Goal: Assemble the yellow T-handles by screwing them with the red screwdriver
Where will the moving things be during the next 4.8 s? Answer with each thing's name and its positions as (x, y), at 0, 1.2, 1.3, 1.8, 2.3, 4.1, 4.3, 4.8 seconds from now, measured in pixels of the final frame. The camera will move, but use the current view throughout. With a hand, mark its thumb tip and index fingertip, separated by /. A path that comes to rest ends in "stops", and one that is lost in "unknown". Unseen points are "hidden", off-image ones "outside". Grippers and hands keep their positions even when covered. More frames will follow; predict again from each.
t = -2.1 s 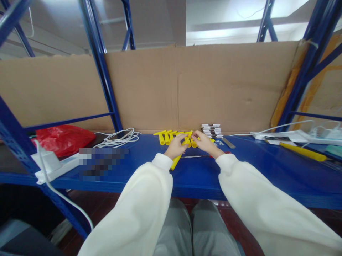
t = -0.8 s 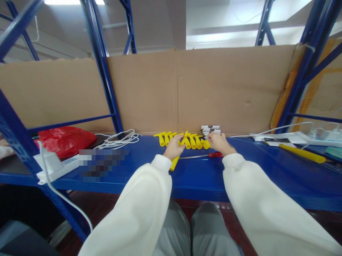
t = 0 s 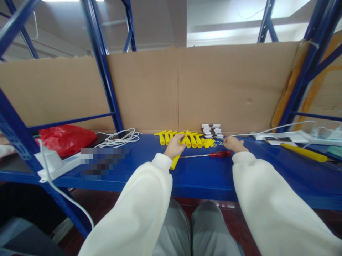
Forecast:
yellow T-handle: (179, 151) (209, 144) (207, 143) (180, 141) (187, 145) (191, 147) stops
right hand: (225, 143)/(222, 145) (222, 137)/(219, 134) (222, 137)/(219, 136) (212, 145)/(213, 145) (211, 142)/(211, 143) (225, 140)/(228, 140) stops

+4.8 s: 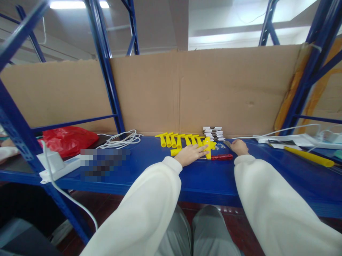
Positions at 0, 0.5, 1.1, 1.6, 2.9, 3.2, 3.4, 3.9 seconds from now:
small yellow clamp plate: hidden hidden hidden (208, 143) (218, 134) (213, 139) (210, 143) (210, 144)
left hand: (197, 153)/(208, 152) (198, 153)/(209, 152) (199, 153)/(211, 152) (198, 152)/(211, 150) (193, 150)/(206, 144) stops
right hand: (226, 143)/(229, 145) (224, 145)/(228, 144) (223, 135)/(222, 131) (212, 137)/(202, 131) (212, 142)/(214, 147) unknown

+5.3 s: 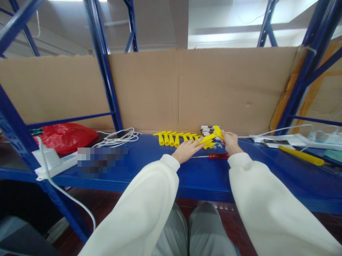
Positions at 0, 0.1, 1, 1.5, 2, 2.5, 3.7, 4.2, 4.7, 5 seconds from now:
yellow T-handle: (207, 139) (209, 139) (160, 125) (154, 138) (153, 139) (156, 138) stops
yellow T-handle: (300, 154) (300, 154) (300, 154) (300, 154) (300, 154) (300, 154) (298, 155) (299, 155) (285, 151) (266, 127)
black and white card sleeve: (276, 143) (276, 143) (276, 143) (276, 143) (276, 143) (276, 143) (276, 143) (278, 143) (272, 143) (267, 120)
left hand: (191, 148)/(203, 144) (192, 148)/(204, 145) (161, 136)/(162, 126) (162, 142)/(163, 139) (161, 143)/(160, 141) (162, 141)/(161, 139) (177, 139)/(180, 141) stops
right hand: (221, 130)/(223, 133) (223, 131)/(225, 134) (217, 128)/(216, 129) (215, 127)/(215, 129) (215, 127)/(215, 130) (215, 129)/(215, 130) (282, 147)/(288, 144) (282, 149)/(287, 151) (270, 148)/(274, 142) (260, 133)/(269, 127)

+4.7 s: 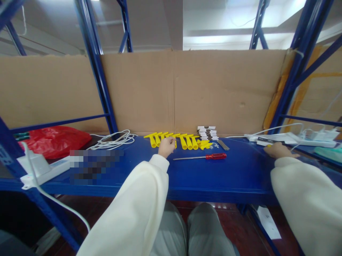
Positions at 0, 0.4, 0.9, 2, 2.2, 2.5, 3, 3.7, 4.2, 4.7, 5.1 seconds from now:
yellow T-handle: (278, 149) (260, 127) (191, 131) (191, 143) (190, 141) (189, 144) (187, 144) (168, 136) (170, 139) (169, 141) (173, 140)
black and white card sleeve: (266, 142) (260, 120) (186, 121) (185, 134) (185, 133) (186, 135) (185, 135) (186, 140) (194, 134) (208, 129) (212, 120)
left hand: (174, 141)/(178, 141) (173, 140)/(177, 141) (177, 136)/(174, 129) (184, 137)/(187, 139) (182, 136)/(185, 137) (181, 137)/(183, 136) (178, 137)/(181, 135) (179, 135)/(181, 134) (169, 134)/(171, 133) (171, 135)/(171, 136) (176, 138)/(176, 139)
right hand: (264, 146)/(268, 140) (254, 132)/(263, 126) (192, 137)/(192, 129) (185, 143)/(188, 124) (186, 140)/(190, 124) (189, 136)/(189, 136) (189, 136)/(190, 138) (191, 135)/(193, 140) (203, 131)/(206, 131) (217, 125)/(219, 125) (219, 115)/(220, 119)

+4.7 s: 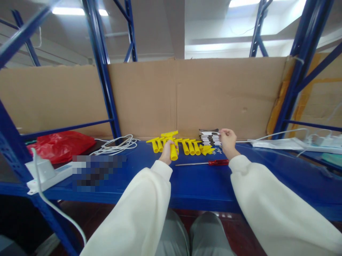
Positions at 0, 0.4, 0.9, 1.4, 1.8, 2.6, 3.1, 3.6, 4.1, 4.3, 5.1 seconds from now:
yellow T-handle: (172, 146) (176, 148) (180, 150) (181, 150) (181, 150) (189, 159) (182, 153) (179, 140) (173, 159) stops
black and white card sleeve: (211, 134) (214, 125) (207, 130) stops
red screwdriver: (209, 163) (209, 163) (209, 163) (209, 163) (209, 163) (209, 163) (209, 163) (209, 163) (209, 162) (211, 158) (213, 149)
left hand: (174, 140)/(173, 142) (179, 143)/(178, 144) (182, 145)/(182, 146) (186, 145)/(184, 147) (186, 151)/(188, 150) (192, 161)/(194, 156) (186, 157)/(190, 144) (182, 141)/(182, 131) (180, 150)/(180, 150) (180, 151)/(180, 151) (179, 152)/(180, 153)
right hand: (219, 130)/(222, 130) (221, 120)/(223, 124) (212, 125)/(215, 126) (217, 128)/(220, 122) (215, 133)/(216, 133) (201, 144)/(205, 147) (197, 152)/(202, 155) (202, 152)/(205, 153) (209, 166)/(210, 163) (211, 162)/(212, 159) (214, 150)/(215, 148)

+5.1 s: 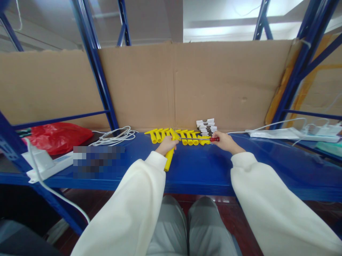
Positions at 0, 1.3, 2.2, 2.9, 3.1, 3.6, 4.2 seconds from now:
right hand: (212, 140)/(212, 139) (209, 143)/(209, 143) stops

